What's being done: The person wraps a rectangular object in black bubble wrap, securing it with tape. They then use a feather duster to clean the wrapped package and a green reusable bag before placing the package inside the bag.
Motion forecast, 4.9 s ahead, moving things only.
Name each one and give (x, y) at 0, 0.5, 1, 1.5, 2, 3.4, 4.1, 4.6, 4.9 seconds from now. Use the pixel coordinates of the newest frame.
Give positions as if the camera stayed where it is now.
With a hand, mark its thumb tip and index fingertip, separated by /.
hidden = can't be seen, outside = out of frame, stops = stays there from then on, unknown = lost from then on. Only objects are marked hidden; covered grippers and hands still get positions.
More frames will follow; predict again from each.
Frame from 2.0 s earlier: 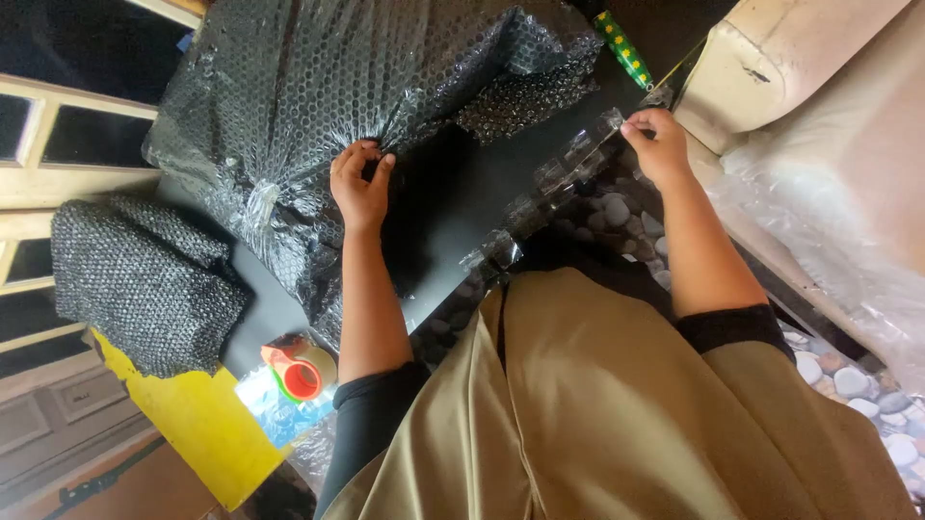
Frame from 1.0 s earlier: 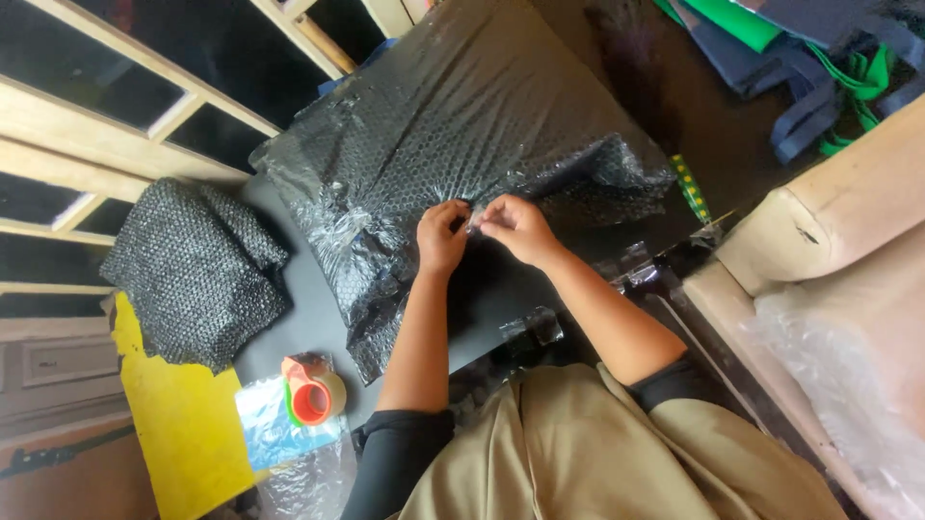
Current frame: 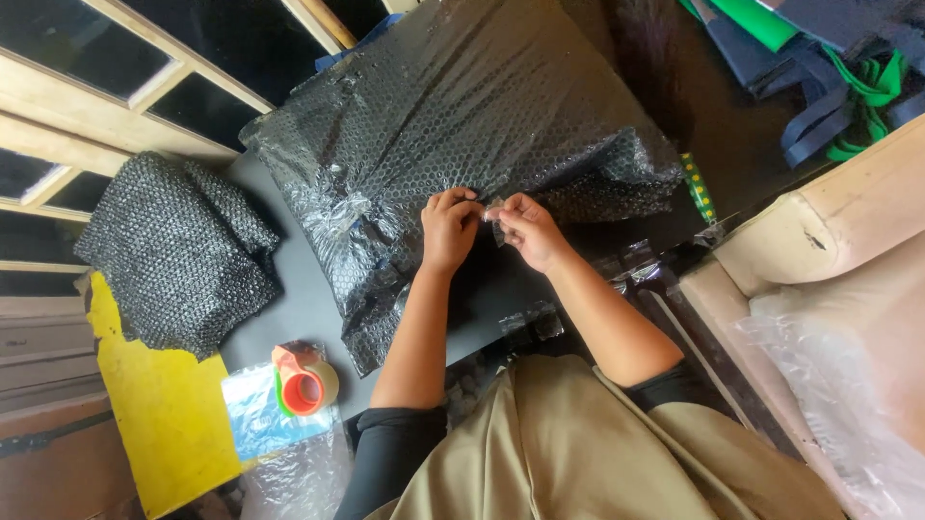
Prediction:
black bubble-wrapped package: (455, 127) (456, 127) (462, 128) (466, 129) (467, 131) (463, 112) (455, 120) (447, 150) (432, 153)
clear tape strip: (493, 218) (489, 212) (484, 204) (477, 207) (472, 209) hidden hidden hidden hidden
left hand: (477, 211)/(479, 214) (487, 222)/(481, 216) (471, 210)/(470, 212) (463, 206)/(465, 209) (476, 235)/(454, 215) (476, 217)/(465, 192) (351, 318)/(329, 304) (347, 336)/(344, 333) (360, 353)/(350, 336)
right hand: (499, 213)/(508, 209) (488, 207)/(500, 204) (487, 208)/(498, 204) (476, 224)/(487, 209) (477, 213)/(494, 210) (485, 214)/(468, 186) (484, 216)/(466, 188) (428, 308)/(403, 296) (433, 319)/(407, 302)

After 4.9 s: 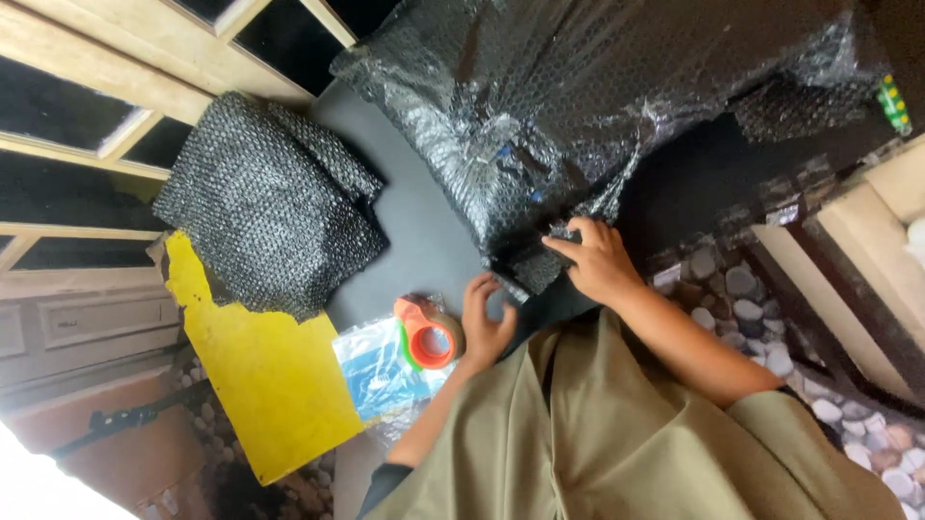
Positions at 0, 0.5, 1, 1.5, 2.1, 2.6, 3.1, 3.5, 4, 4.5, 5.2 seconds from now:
black bubble-wrapped package: (593, 65) (587, 77) (592, 72) (614, 66) (646, 45) (633, 47) (623, 64) (620, 64) (618, 58) (602, 73) (606, 90)
left hand: (505, 301)/(498, 283) (534, 248)/(536, 229) (528, 250)/(515, 240) (552, 251)/(544, 241) (544, 263)/(550, 260) (544, 271)/(555, 268) (503, 241)/(515, 235) (497, 221)/(499, 217) (508, 207)/(502, 215) (500, 206)/(495, 216) (494, 213)/(457, 218)
right hand: (575, 262)/(548, 245) (559, 245)/(550, 246) (572, 216)/(570, 223) (576, 229)/(537, 217) (571, 234)/(567, 240) (588, 298)/(539, 259) (555, 237)/(533, 232) (537, 201)/(543, 210) (534, 201)/(537, 163) (795, 129)/(805, 126) (807, 183)/(815, 189)

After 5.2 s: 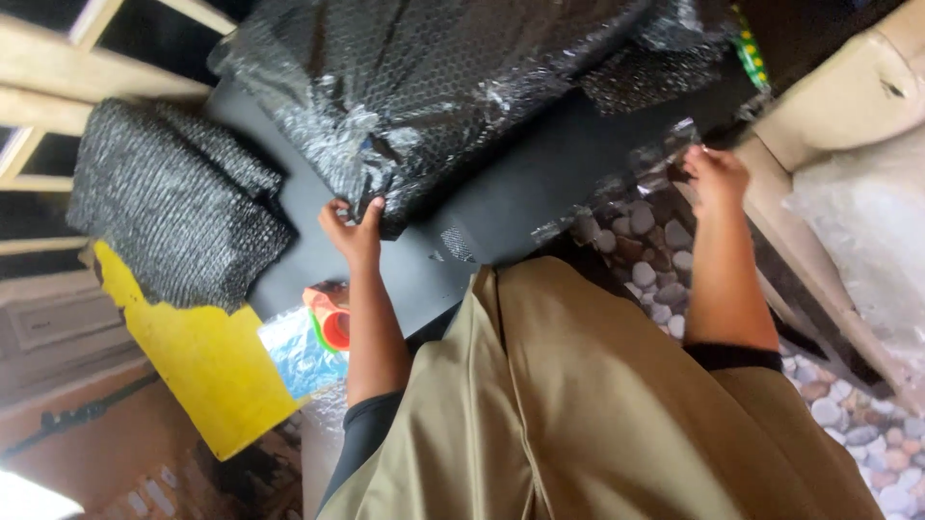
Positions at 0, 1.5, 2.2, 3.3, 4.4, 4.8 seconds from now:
black bubble-wrapped package: (455, 72) (418, 73) (466, 57) (471, 20) outside outside
clear tape strip: (684, 137) (383, 209) hidden hidden hidden hidden
left hand: (380, 199)/(344, 207) (388, 204)/(355, 210) (346, 250)/(332, 241) (520, 190)/(509, 182) (692, 7)/(683, 22) (683, 14)/(678, 29)
right hand: (688, 144)/(699, 148) (399, 209)/(386, 198) (506, 202)/(495, 172) (694, 23)/outside (687, 42)/(660, 11) (666, 76)/(675, 4)

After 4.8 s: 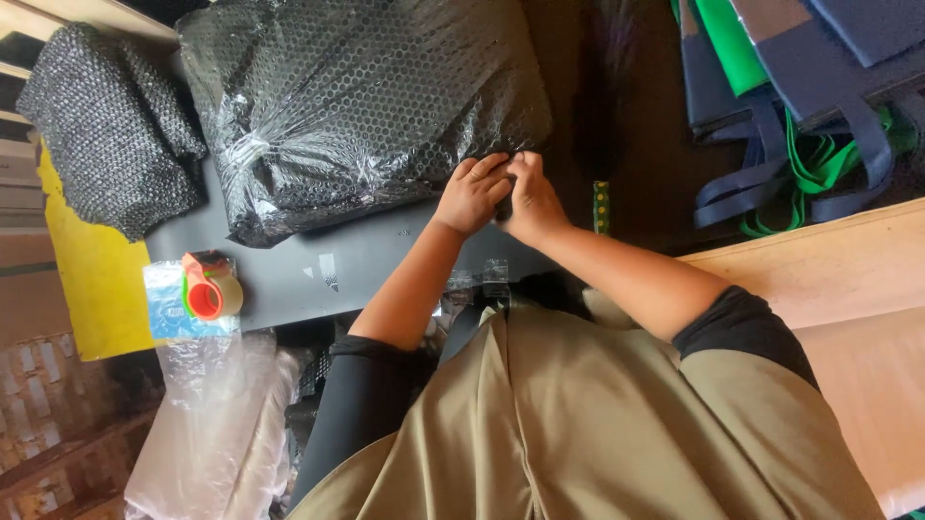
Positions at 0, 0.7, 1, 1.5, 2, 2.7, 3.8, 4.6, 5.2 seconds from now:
black bubble-wrapped package: (369, 101) (366, 98) (368, 102) (371, 112) (382, 132) (380, 135) (384, 136) (381, 124) (369, 106)
clear tape strip: (496, 272) (496, 272) (496, 272) (496, 272) (496, 272) (499, 272) (499, 274) (489, 290) (498, 139)
left hand: (506, 181)/(507, 188) (506, 175)/(507, 172) (493, 152)/(477, 140) (492, 147)/(479, 136) stops
right hand: (501, 216)/(510, 168) (548, 157)/(538, 143) (538, 148)/(544, 137) (530, 135)/(556, 128) (505, 178)/(512, 167) (509, 264)/(525, 264) (511, 267)/(513, 270) (503, 313)/(499, 289) (502, 153)/(508, 130)

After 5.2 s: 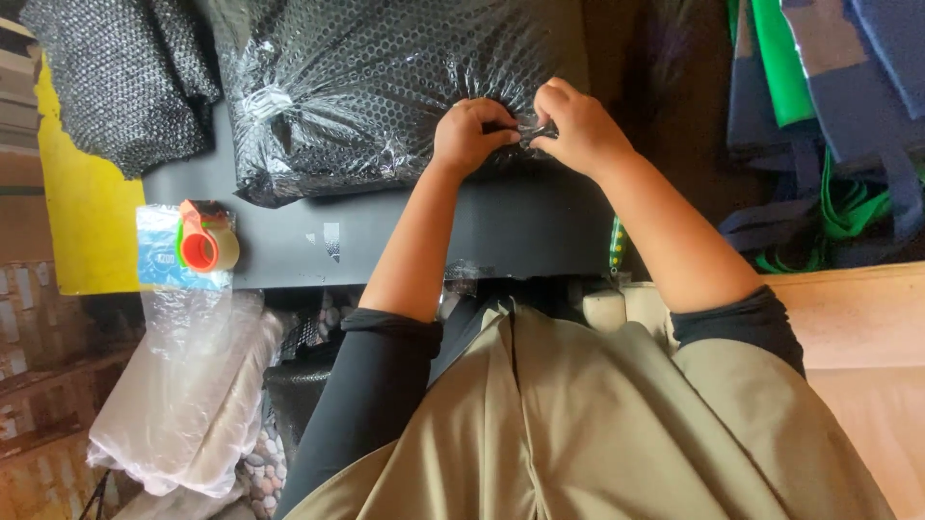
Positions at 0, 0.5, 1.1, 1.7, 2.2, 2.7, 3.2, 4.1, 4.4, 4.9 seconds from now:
black bubble-wrapped package: (405, 72) (403, 49) (408, 54) (404, 50) (397, 46) (369, 60) (326, 130) (363, 206) (350, 175) (334, 113)
left hand: (517, 136)/(514, 125) (525, 147)/(513, 125) (526, 136)/(526, 117) (525, 152)/(515, 107) (458, 184)/(442, 160) (396, 257)/(393, 244) (353, 273)/(321, 262) (287, 276)/(296, 263) (186, 205)/(195, 194) (249, 235)/(207, 211)
right hand: (535, 146)/(548, 122) (539, 137)/(552, 106) (540, 127)/(545, 104) (546, 145)/(534, 101) (631, 38)/(606, 27) (546, 93)/(549, 107) (521, 138)/(549, 134) (481, 309)/(542, 334) (303, 354)/(318, 311) (337, 249)/(343, 212)

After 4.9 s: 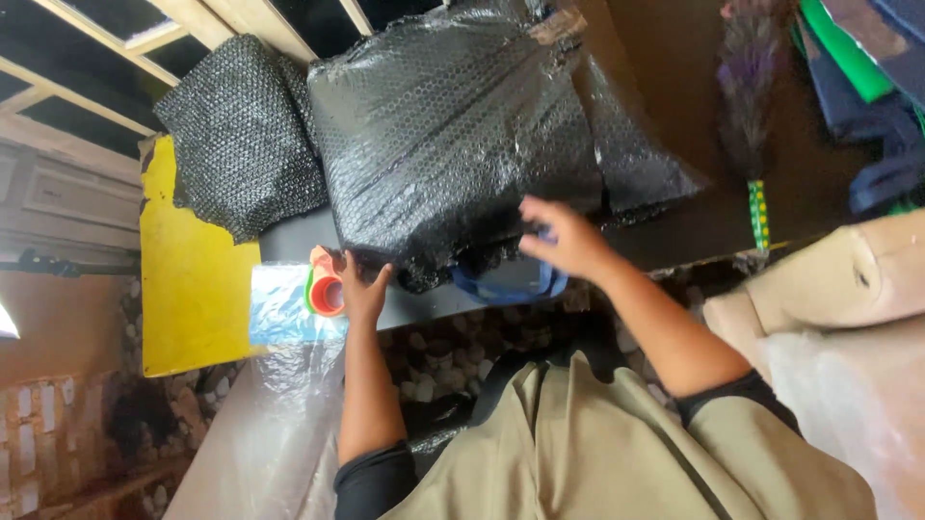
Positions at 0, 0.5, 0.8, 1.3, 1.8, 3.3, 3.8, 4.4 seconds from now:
black bubble-wrapped package: (462, 152) (455, 115) (453, 108) (455, 125) (438, 118) (453, 113) (454, 126) (454, 129)
left hand: (388, 269)/(343, 252) (421, 267)/(380, 261) (485, 254)/(474, 226) (477, 229)/(486, 217) (433, 193)/(437, 174) (487, 237)/(500, 222) stops
right hand: (520, 244)/(522, 210) (515, 89)/(535, 39) (529, 81)/(548, 23) (559, 246)/(579, 235) (507, 254)/(508, 249) (598, 165)/(604, 180) (585, 195)/(600, 192) (531, 225)/(531, 210)

